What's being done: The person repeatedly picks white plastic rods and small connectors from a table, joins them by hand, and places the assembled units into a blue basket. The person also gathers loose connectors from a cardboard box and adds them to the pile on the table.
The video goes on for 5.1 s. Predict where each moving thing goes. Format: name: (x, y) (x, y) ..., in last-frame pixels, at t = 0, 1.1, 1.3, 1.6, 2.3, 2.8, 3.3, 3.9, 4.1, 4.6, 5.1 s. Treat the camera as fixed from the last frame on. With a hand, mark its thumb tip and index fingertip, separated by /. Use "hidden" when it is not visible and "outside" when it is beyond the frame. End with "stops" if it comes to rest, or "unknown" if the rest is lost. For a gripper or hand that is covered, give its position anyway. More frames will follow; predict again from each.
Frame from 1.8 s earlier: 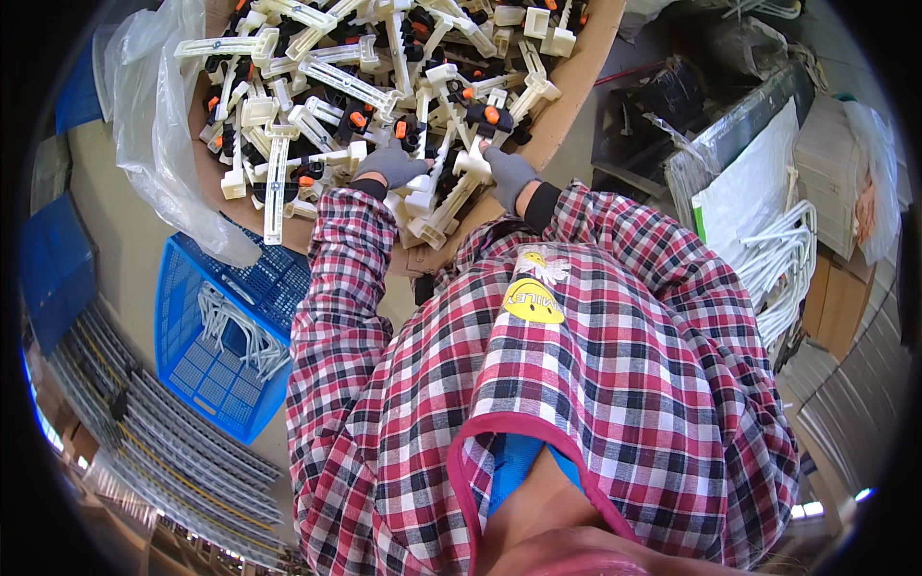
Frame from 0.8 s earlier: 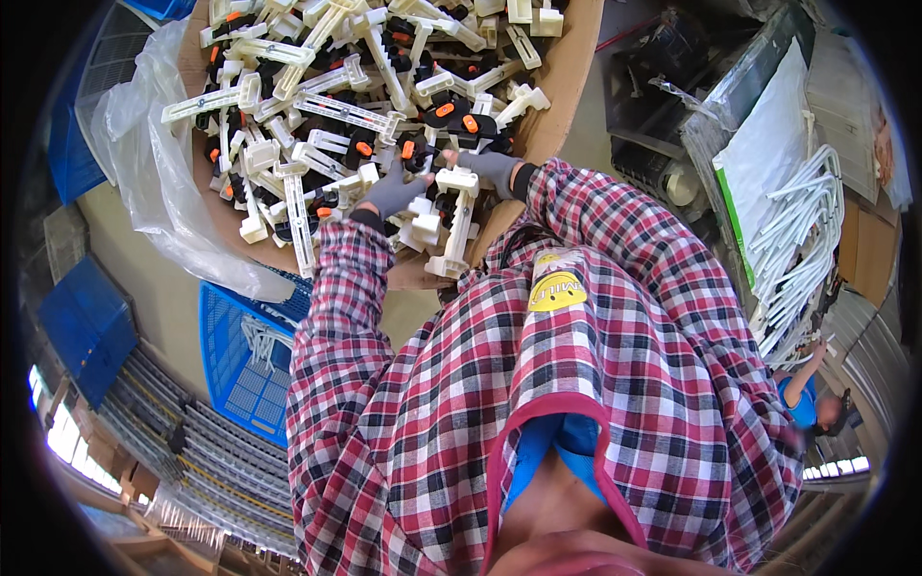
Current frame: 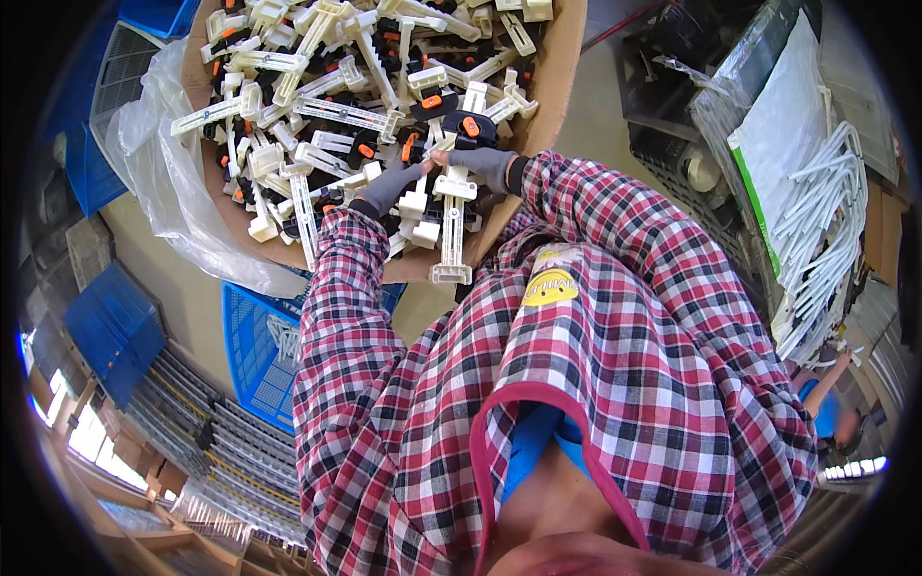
bunch of cream and black plastic connectors: (444, 176) outside (834, 151) (874, 273) hidden hidden hidden hidden hidden hidden hidden
bunch of cream and black plastic connectors: hidden hidden hidden hidden hidden hidden (682, 279) (681, 285) (676, 283) (764, 217) (771, 163)
left hand: (429, 166)/(419, 162) outside (818, 113)/(819, 61) (882, 268)/(891, 243) (788, 195)/(788, 174) (633, 317)/(610, 328) (723, 283)/(695, 275) (698, 284)/(630, 335) (679, 301)/(602, 320) (759, 246)/(702, 237) (776, 223)/(734, 210)
right hand: (432, 156)/(433, 165) outside (849, 184)/(842, 149) (875, 276)/(877, 258) (844, 232)/(844, 227) (845, 193)/(837, 186) (862, 208)/(841, 142) (670, 151)/(576, 67) (691, 169)/(577, 69) (780, 170)/(780, 158) (790, 104)/(775, 81)

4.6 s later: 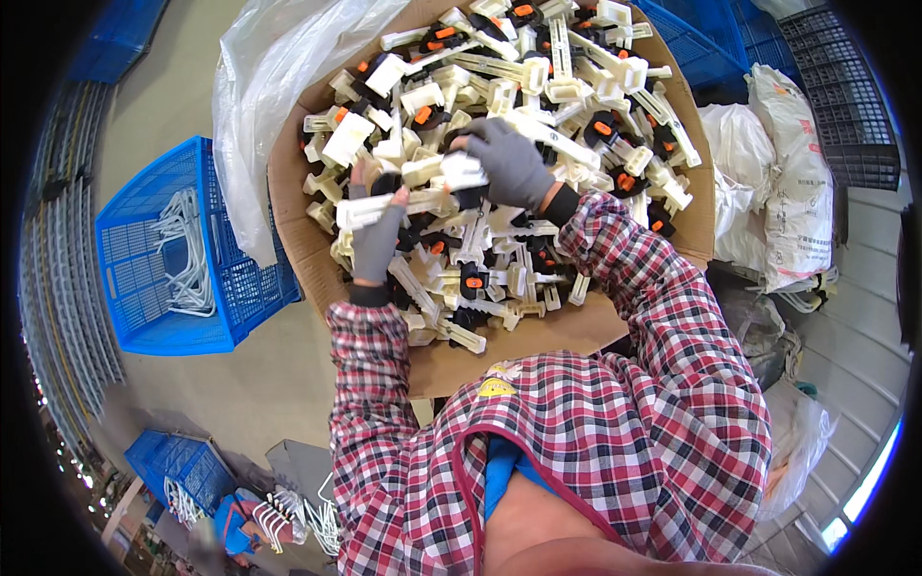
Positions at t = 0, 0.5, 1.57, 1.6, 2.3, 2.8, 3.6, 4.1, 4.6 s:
bunch of cream and black plastic connectors: (432, 190) (488, 186) (451, 199) (451, 200) (458, 276) (444, 280) (433, 276) (442, 282) (472, 276)
left hand: (403, 192)/(363, 163) (443, 201)/(397, 160) (394, 196)/(392, 196) (398, 196)/(399, 198) (432, 229)/(421, 200) (357, 298)/(324, 286) (379, 285)/(374, 277) (410, 286)/(396, 241) (438, 271)/(437, 228)
right hand: (472, 169)/(457, 140) (550, 162)/(560, 156) (488, 198)/(490, 191) (489, 201)/(488, 193) (487, 286)/(484, 233) (470, 266)/(465, 240) (459, 263)/(461, 253) (468, 276)/(461, 261) (487, 267)/(479, 259)

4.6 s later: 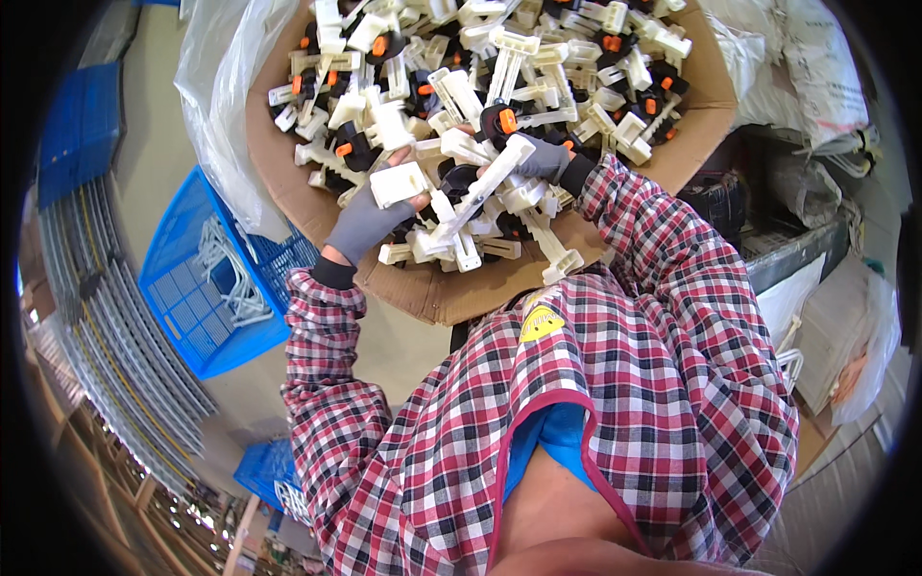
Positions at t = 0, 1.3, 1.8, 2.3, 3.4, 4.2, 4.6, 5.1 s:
bunch of cream and black plastic connectors: (468, 194) (612, 65) (703, 102) (725, 20) hidden hidden hidden hidden
white U-shaped rod: hidden hidden hidden hidden hidden (388, 29) (418, 6) (230, 32)
left hand: (424, 203)/(414, 157) (661, 19)/(646, 2) (762, 96)/(744, 50) unknown
right hand: (484, 179)/(475, 172) (625, 74)/(619, 63) (717, 129)/(719, 112) (709, 34)/(740, 22) (656, 139)/(659, 146) (602, 224)/(597, 207) (592, 215)/(590, 209) (650, 205)/(648, 195)

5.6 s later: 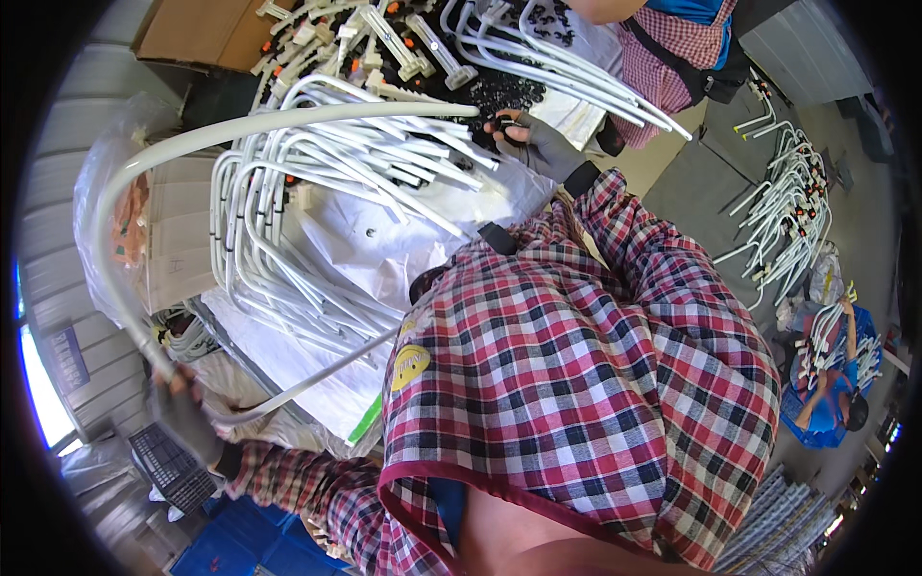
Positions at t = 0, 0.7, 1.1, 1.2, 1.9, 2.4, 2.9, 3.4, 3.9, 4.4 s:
white U-shaped rod: (148, 348) (213, 283) (289, 158) (324, 89) (216, 308) (215, 302) (213, 308) (207, 306) (252, 225) (295, 141)
cream and black connector with orange button: hidden hidden hidden hidden (517, 70) (501, 78) (472, 97) (484, 110) (351, 16) (277, 195)
left hand: (174, 372)/(164, 351) (239, 304)/(227, 286) (306, 176)/(267, 142) (299, 172)/(271, 140) (243, 340)/(245, 333) (230, 321)/(230, 312) (233, 332)/(232, 321) (235, 333)/(214, 315) (265, 251)/(225, 220) (296, 210)/(249, 156)
right hand: (514, 124)/(502, 117) (505, 117)/(497, 121) (308, 103)/(317, 93) (300, 152)/(289, 144) (511, 84)/(520, 91) (504, 96)/(499, 91) (483, 124)/(479, 104) (482, 117)/(469, 98) (304, 16)/(323, 28) (257, 85)/(229, 84)

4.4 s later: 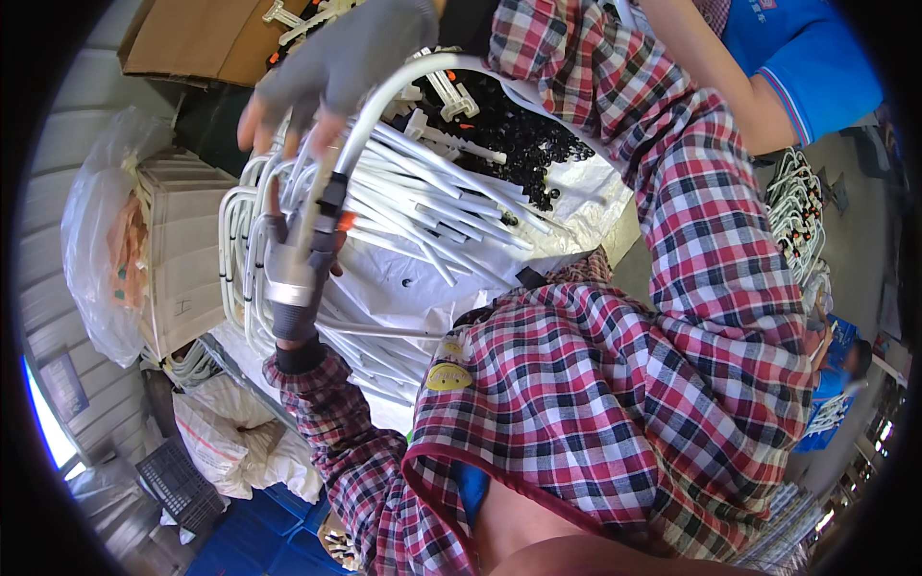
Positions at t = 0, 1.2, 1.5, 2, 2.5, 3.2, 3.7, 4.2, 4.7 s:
white U-shaped rod: (339, 176) (237, 267) (235, 276) (321, 163) (443, 128) (399, 118) (401, 109) (380, 157) (388, 151)
cream and black connector with orange button: (320, 223) (242, 298) (239, 304) (299, 184) (400, 151) (364, 140) (366, 136) (373, 139) (375, 134)
small black clip: hidden hidden hidden hidden hidden hidden (475, 117) (396, 129) hidden
left hand: (338, 239)/(295, 183) (257, 305)/(254, 293) (251, 308)/(247, 293) (312, 222)/(314, 184) (422, 206)/(415, 113) (390, 179)/(389, 125) (379, 172)/(370, 119) (364, 176)/(381, 122) (382, 182)/(372, 129)
right hand: (314, 132)/(281, 119) (538, 134)/(524, 127) (528, 138)/(513, 141) (358, 133)/(357, 116) (565, 161)/(571, 149) (524, 184)/(520, 176) (461, 132)/(451, 114) (413, 141)/(396, 119) (402, 127)/(416, 99)

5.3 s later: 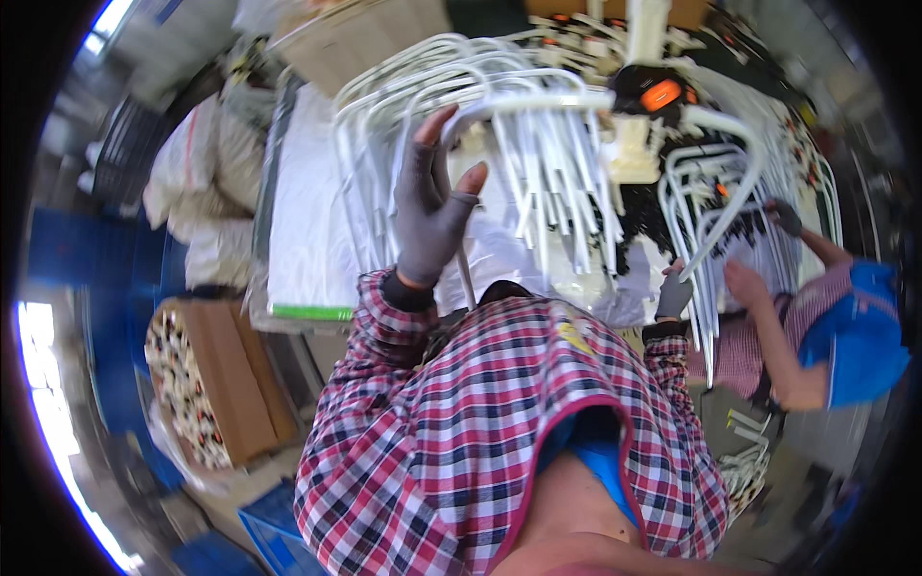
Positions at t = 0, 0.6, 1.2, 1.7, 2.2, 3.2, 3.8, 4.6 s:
white U-shaped rod: (602, 101) (247, 153) (275, 151) stops
cream and black connector with orange button: (647, 92) (252, 144) (295, 140) stops
white U-shaped rod: hidden (372, 53) (376, 66) (298, 39) outside (360, 92) (357, 90) (347, 91)
left hand: (478, 174)/(448, 120) (301, 198)/(290, 188) (338, 176)/(338, 173) (268, 144)/(278, 139) (260, 117)/(279, 104) (323, 179)/(329, 154) (334, 148)/(338, 127) (338, 141)/(335, 117)
right hand: (671, 256)/(662, 267) (553, 247)/(551, 236) (606, 227)/(610, 220) (571, 199)/(589, 177) (658, 187)/(624, 178) (664, 171)/(664, 162) (661, 215)/(666, 192) (649, 216)/(645, 213)

